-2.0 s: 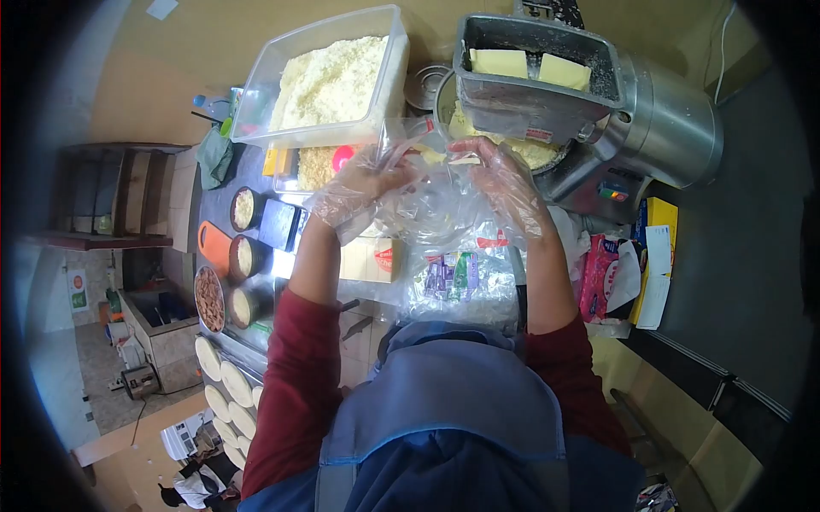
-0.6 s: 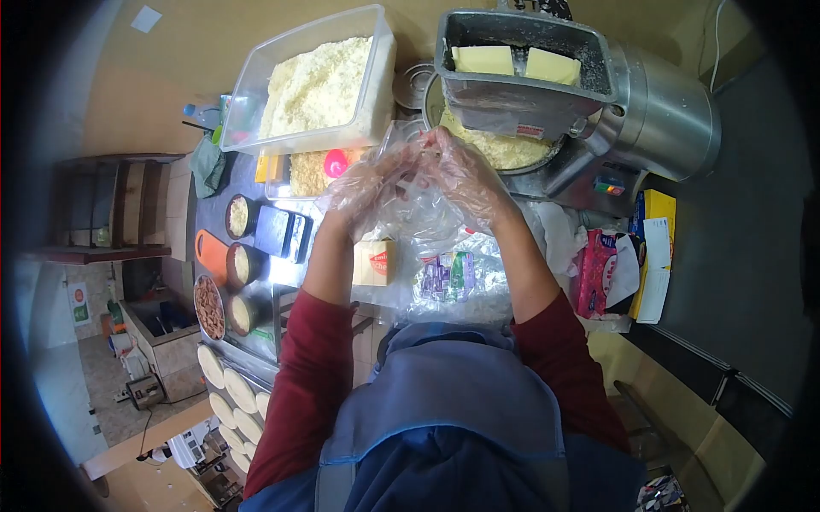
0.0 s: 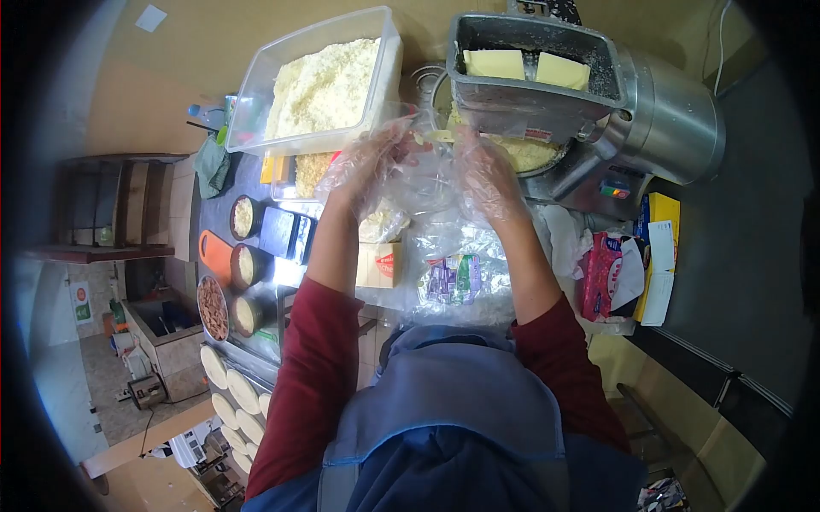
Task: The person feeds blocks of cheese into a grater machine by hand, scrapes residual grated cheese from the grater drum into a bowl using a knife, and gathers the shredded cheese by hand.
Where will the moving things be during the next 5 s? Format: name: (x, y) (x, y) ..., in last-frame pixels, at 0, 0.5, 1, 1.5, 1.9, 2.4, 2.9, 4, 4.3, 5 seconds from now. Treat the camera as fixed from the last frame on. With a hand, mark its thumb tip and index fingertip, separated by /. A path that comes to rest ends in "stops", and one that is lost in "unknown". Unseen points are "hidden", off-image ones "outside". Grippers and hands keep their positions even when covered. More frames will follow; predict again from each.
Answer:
clear plastic bag: (420, 179) (424, 167) (423, 164) (421, 163) (421, 167) (412, 161) (328, 206) (293, 229) (418, 263) (458, 268)
left hand: (401, 125)/(417, 125) (409, 119)/(425, 117) (399, 117)/(409, 107) (396, 123)/(409, 119) (405, 146)/(414, 137) (374, 147)/(394, 124) (288, 198)/(295, 169) (260, 230)/(278, 198) (390, 280)/(389, 244) (434, 220)/(383, 144)
right hand: (458, 155)/(459, 130) (448, 155)/(440, 112) (445, 162)/(441, 123) (447, 167)/(445, 135) (443, 166)/(442, 137) (475, 164)/(478, 151) (471, 268)/(469, 263) (475, 221)/(476, 221) (493, 159)/(483, 140) unknown

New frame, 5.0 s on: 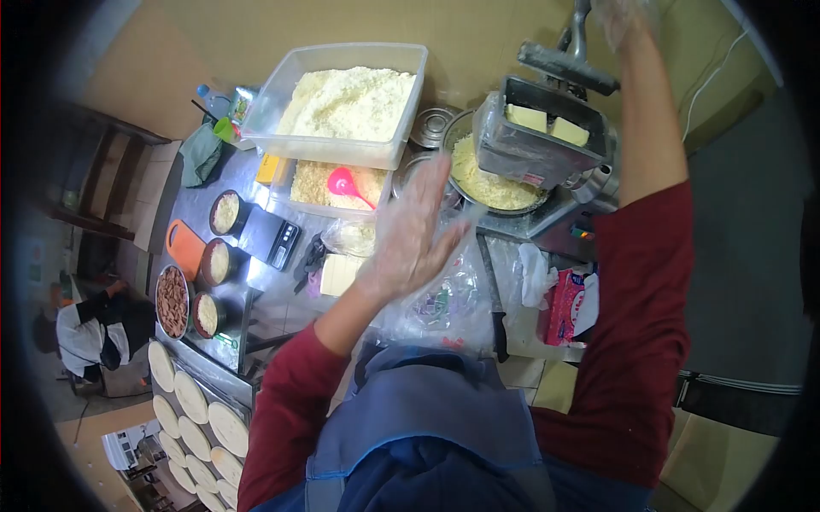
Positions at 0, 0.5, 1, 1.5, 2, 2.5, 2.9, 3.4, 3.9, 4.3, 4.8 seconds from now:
grater press plate with lever handle: (570, 64) (558, 79) (545, 96) (530, 115) (526, 114) (522, 113) (530, 117) (528, 117) (539, 117) (543, 116) (537, 112)
round metal bowl of grated cheese: (491, 173) (491, 173) (491, 173) (490, 175) (486, 177) (485, 176) (484, 169) (488, 171) (495, 173) (492, 174) (480, 159)
left hand: (466, 226)/(439, 157) (692, 90)/(677, 48) (683, 132)/(668, 100) (441, 145)/(435, 141) (452, 175)/(456, 176) (452, 175)/(453, 175) (507, 202)/(508, 206) (462, 167)/(442, 157) (469, 139)/(459, 115) (475, 121)/(477, 110) (445, 138)/(448, 137)
right hand: outside (614, 59)/(607, 55) (598, 99)/(593, 63) (562, 118)/(568, 88) (562, 128)/(566, 118) (540, 149)/(541, 150) (560, 140)/(557, 146) (566, 142)/(559, 148) (574, 152)/(559, 159) (579, 162)/(559, 175) (586, 149)/(561, 164)

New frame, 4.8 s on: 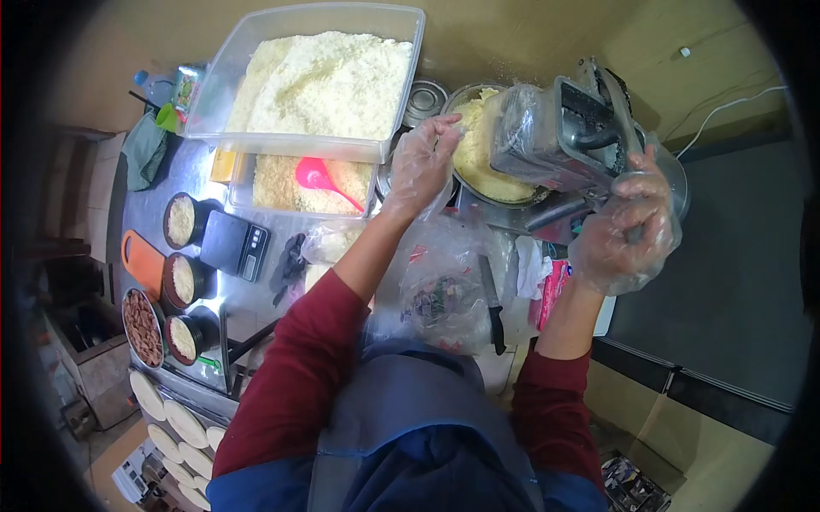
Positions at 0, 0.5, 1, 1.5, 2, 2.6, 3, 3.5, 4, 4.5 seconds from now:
grater press plate with lever handle: (596, 138) (599, 138) (615, 136) (617, 116) (624, 69) (621, 61) (617, 59) (643, 53) stops
round metal bowl of grated cheese: (487, 154) (487, 156) (492, 153) (505, 160) stops
left hand: (455, 134)/(455, 129) (456, 161)/(423, 140) (440, 135)/(433, 113) (508, 242)/(527, 211) (519, 219)/(518, 211) (615, 131)/(622, 116) (638, 180)/(638, 167) (582, 36)/(576, 6) (589, 29)/(598, 11) (581, 53)/(574, 36)
right hand: (662, 220)/(623, 217) (655, 219)/(619, 221) (754, 112)/(719, 116) (714, 28)/(705, 28) unknown

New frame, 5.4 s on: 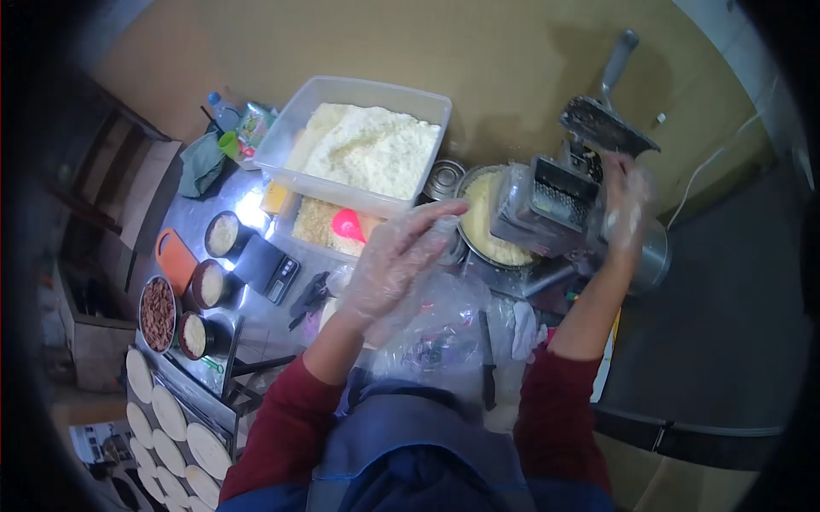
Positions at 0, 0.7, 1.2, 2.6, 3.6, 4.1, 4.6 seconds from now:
grater press plate with lever handle: (606, 124) (606, 124) (606, 124) (569, 200) (561, 194) (598, 178) (620, 147)
left hand: (450, 241)/(461, 208) (415, 240)/(427, 216) (404, 240)/(416, 219) (434, 275)/(445, 263) (464, 304)/(470, 300) (496, 344)/(496, 335) (462, 336)/(467, 328)
right hand: (610, 160)/(608, 159) (606, 179)/(606, 175) (576, 162)/(583, 157) (629, 206)/(606, 206) (597, 242)/(577, 248) (683, 130)/(666, 130) (631, 41)/(637, 36)

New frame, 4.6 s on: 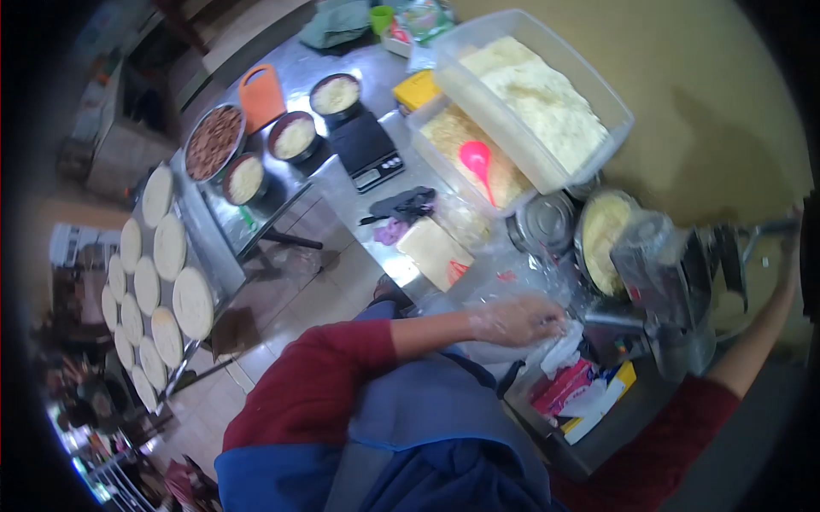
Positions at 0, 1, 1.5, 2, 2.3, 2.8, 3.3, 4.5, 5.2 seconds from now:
grater press plate with lever handle: (733, 262) (743, 245) stops
left hand: (557, 333)/(558, 327) (556, 338)/(555, 332) (565, 333)/(560, 332) (589, 269)/(588, 269) (596, 278)/(596, 279) (579, 269)/(579, 270) (572, 256)/(570, 260) (560, 256)/(564, 256) (540, 250)/(542, 248)
right hand: (789, 202)/(794, 201) (603, 332)/(591, 327) (601, 301)/(588, 295) (546, 358)/(552, 351) (514, 371)/(526, 366) (610, 323)/(604, 305) (630, 303)/(633, 283) (626, 282)/(626, 262) (646, 271)/(645, 253)

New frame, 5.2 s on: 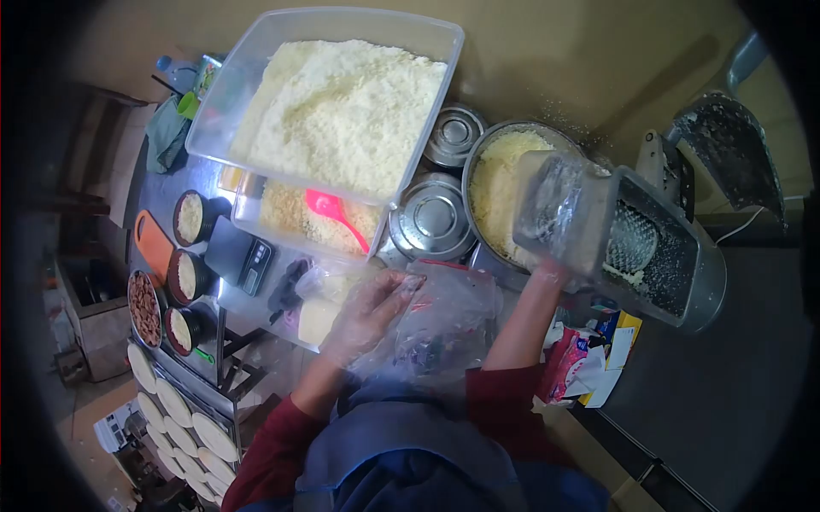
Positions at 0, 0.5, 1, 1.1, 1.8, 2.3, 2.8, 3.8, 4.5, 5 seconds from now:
long knife with black handle: hidden hidden hidden hidden (511, 352) (684, 472) (718, 393) (738, 379) (722, 333) (655, 347)
left hand: (409, 294)/(417, 282) (459, 304)/(467, 287) (472, 270)/(485, 245) (473, 259)/(487, 235) (499, 328)/(523, 281) (588, 316)/(630, 259) (443, 326)/(463, 287) (444, 307)/(461, 270) (547, 336)/(542, 249) (530, 355)/(558, 306)
right hand: (592, 213)/(582, 187) (558, 228)/(548, 201) (494, 218)/(500, 197) (489, 225)/(494, 204) (501, 379)/(514, 357) outside (731, 401)/(741, 398) (745, 422)/(756, 402) (753, 377)/(766, 351) (748, 375)/(760, 348)

